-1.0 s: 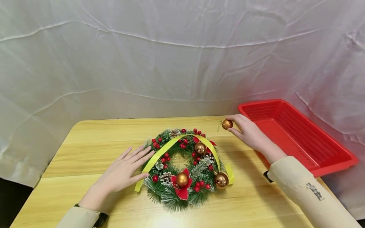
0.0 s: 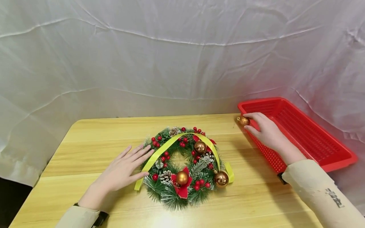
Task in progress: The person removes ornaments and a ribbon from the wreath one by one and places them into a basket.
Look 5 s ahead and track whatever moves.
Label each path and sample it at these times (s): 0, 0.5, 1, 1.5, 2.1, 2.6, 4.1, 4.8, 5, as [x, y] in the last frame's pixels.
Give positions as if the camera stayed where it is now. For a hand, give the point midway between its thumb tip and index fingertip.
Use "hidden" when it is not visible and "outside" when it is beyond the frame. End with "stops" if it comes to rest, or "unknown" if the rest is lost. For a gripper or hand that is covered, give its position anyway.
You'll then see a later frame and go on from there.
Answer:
small gold glitter bauble: [244, 121] [254, 120] [266, 121] [277, 127] [282, 136] hidden hidden hidden hidden
right hand: [246, 122] [256, 122] [268, 123] [279, 128] [284, 138] [284, 141] [234, 133] [214, 138] [208, 140]

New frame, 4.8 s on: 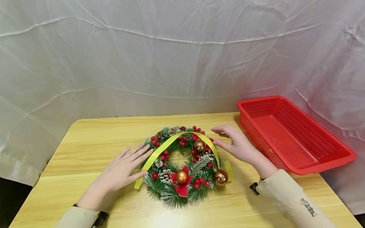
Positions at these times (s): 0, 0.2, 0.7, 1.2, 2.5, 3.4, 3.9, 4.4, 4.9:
shiny bronze bauble: [200, 146] [200, 146] [199, 145] [199, 145] [199, 145] [199, 140] [202, 136] [209, 133] [219, 133]
right hand: [213, 137] [208, 138] [199, 144] [197, 145] [197, 145] [198, 140] [201, 136] [209, 133] [218, 133]

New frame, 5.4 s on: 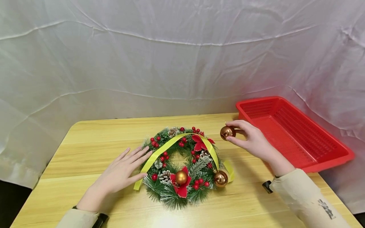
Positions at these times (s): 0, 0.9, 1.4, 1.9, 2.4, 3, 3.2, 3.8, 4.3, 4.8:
shiny bronze bauble: [228, 133] [240, 132] [249, 130] [261, 130] [272, 131] [281, 139] [283, 140] [287, 143] [288, 146] [289, 147]
right hand: [227, 132] [242, 132] [251, 130] [261, 130] [272, 132] [281, 137] [283, 138] [286, 142] [288, 145] [289, 145]

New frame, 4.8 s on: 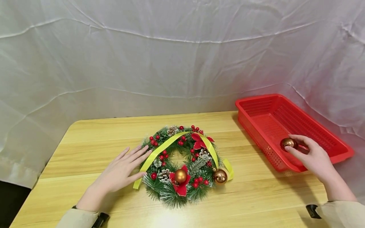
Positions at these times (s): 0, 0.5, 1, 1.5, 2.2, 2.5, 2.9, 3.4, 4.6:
shiny bronze bauble: [220, 176] [220, 176] [220, 176] [220, 176] [220, 176] [220, 176] [220, 176] [219, 177] [220, 168]
right hand: [289, 143] [289, 143] [280, 144] [262, 148] [237, 159] [229, 166] [223, 172] [219, 175] [220, 167]

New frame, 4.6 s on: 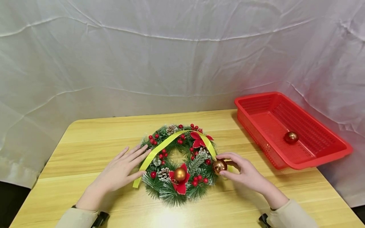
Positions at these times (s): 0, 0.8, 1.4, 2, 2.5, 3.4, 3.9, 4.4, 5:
shiny bronze bauble: [220, 167] [217, 157] [225, 150] [239, 148] [250, 146] [266, 142] [274, 140] [284, 138] [292, 138]
right hand: [219, 166] [217, 156] [226, 149] [240, 147] [251, 145] [267, 142] [276, 140] [286, 137] [294, 137]

